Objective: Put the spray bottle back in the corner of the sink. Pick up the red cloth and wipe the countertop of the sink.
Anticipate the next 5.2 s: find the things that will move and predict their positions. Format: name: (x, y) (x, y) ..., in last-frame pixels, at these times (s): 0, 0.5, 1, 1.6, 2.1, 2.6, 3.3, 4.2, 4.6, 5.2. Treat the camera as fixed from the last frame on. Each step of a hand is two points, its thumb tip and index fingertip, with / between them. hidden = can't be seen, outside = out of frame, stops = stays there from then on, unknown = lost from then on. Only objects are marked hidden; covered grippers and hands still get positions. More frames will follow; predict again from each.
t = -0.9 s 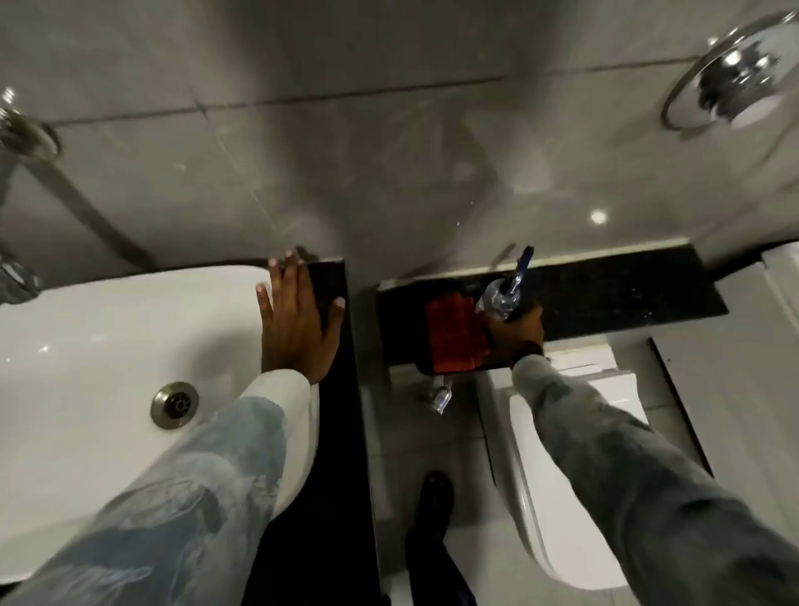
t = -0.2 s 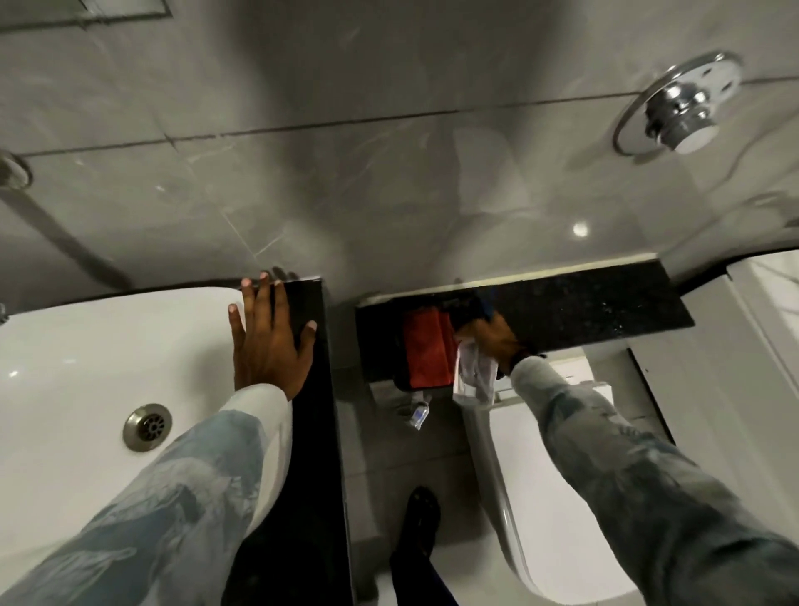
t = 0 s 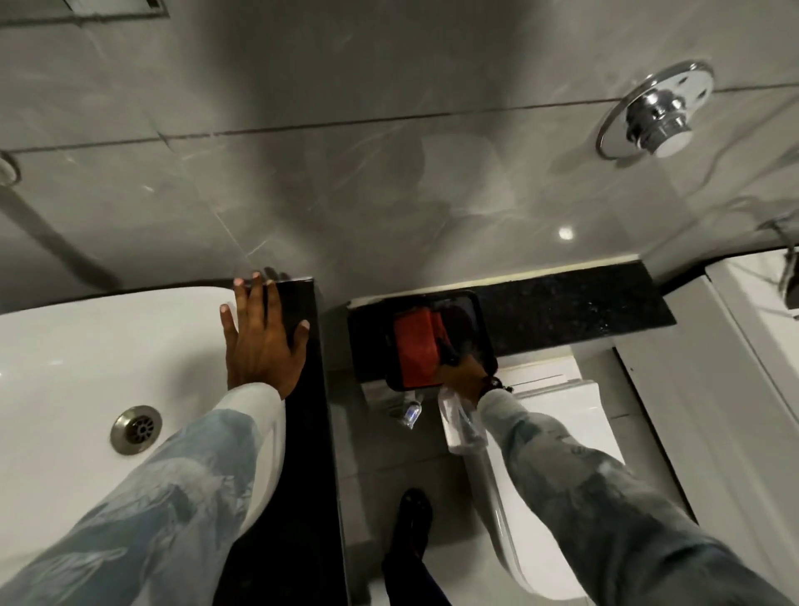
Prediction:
clear spray bottle with blue nozzle: (461, 417) (463, 422) (470, 325) stops
red cloth: (419, 346) (419, 346) (419, 346) (429, 346) (420, 346) (404, 447) outside outside outside outside
left hand: (300, 321)/(264, 284) (302, 320)/(268, 282) (299, 321)/(273, 285) (411, 337)/(400, 332) (413, 332)/(396, 337) (396, 423)/(415, 420) (288, 594)/(265, 552) outside/(146, 585) outside/(113, 588) outside
right hand: (434, 374)/(440, 369) (438, 372)/(456, 368) (467, 303)/(478, 299) (445, 355)/(467, 350) (430, 351)/(434, 354) (414, 444)/(418, 441) outside/(343, 591) (173, 499)/(192, 423) (97, 538)/(137, 445) (71, 546)/(127, 447)

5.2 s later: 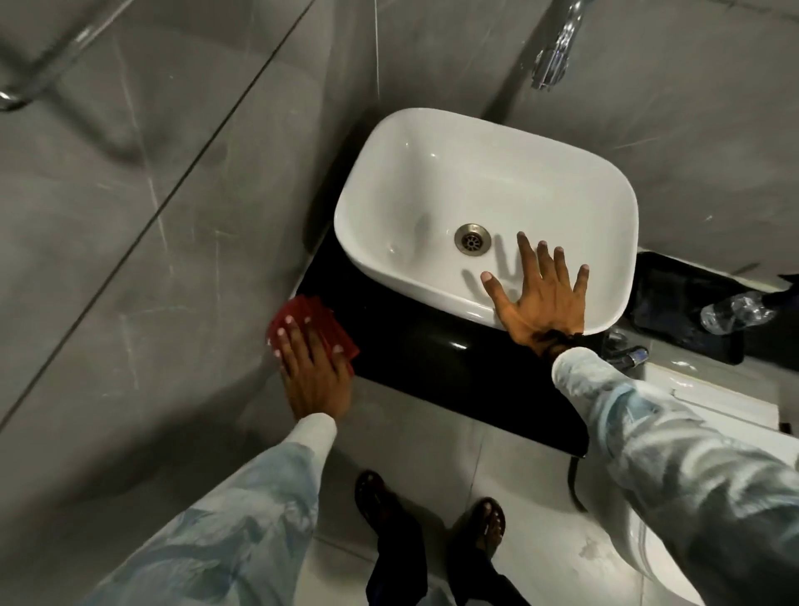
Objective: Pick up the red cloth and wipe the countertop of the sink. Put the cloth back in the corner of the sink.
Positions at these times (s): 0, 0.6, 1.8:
red cloth: (312, 335) (389, 367) (606, 426)
left hand: (331, 354)/(304, 331) (401, 390)/(374, 355) (591, 413)/(580, 391)
right hand: (488, 275)/(525, 235) (448, 327)/(459, 303) (634, 442)/(632, 430)

